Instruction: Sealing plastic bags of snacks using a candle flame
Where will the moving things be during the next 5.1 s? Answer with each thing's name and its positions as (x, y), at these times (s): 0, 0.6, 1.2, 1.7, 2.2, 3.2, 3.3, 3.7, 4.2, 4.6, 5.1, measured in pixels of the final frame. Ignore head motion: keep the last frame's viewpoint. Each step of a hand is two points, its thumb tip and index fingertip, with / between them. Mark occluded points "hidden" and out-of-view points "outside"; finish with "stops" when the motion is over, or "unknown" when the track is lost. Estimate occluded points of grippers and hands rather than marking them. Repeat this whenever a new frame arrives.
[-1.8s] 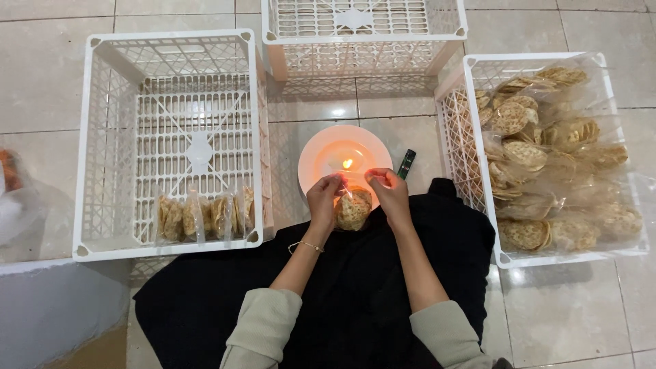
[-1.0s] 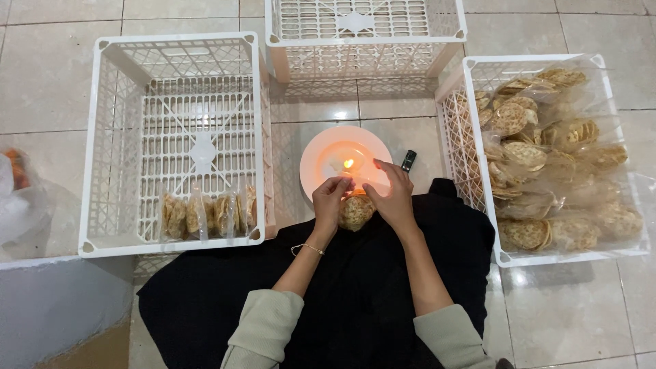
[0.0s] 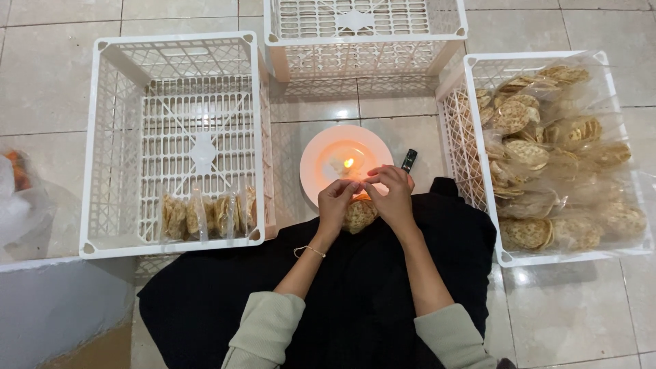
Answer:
left hand: (359, 181)/(361, 183) (352, 179)/(353, 181) (339, 174)/(340, 175) (344, 171)/(345, 173) (346, 171)/(348, 172) (351, 171)/(353, 174) (350, 171)/(353, 174) (352, 170)/(355, 174) (355, 171)/(358, 175) stops
right hand: (362, 185)/(366, 183) (376, 175)/(378, 160) (370, 176)/(371, 179) (374, 176)/(376, 179) (377, 175)/(379, 179) (382, 175)/(385, 178) (383, 175)/(385, 178) (385, 175)/(388, 178) (388, 177)/(391, 180) stops

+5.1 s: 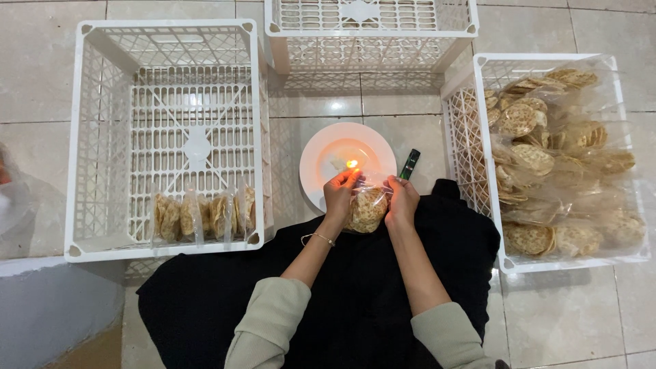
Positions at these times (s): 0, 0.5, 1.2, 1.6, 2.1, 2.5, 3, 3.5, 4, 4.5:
left hand: (360, 171)/(361, 174) (358, 169)/(360, 173) (349, 169)/(352, 172) (350, 170)/(351, 171) (358, 178)/(359, 179) (361, 184)/(363, 185) (364, 187)/(364, 188) (367, 188)/(366, 188) (366, 190)/(367, 190) (367, 192)/(369, 197)
right hand: (390, 176)/(393, 179) (389, 175)/(392, 178) (383, 171)/(386, 176) (382, 173)/(387, 172) (366, 179)/(369, 179) (365, 184)/(366, 166) (367, 187)/(367, 167) (366, 183)/(369, 172) (362, 190)/(364, 180) (360, 189)/(362, 182)

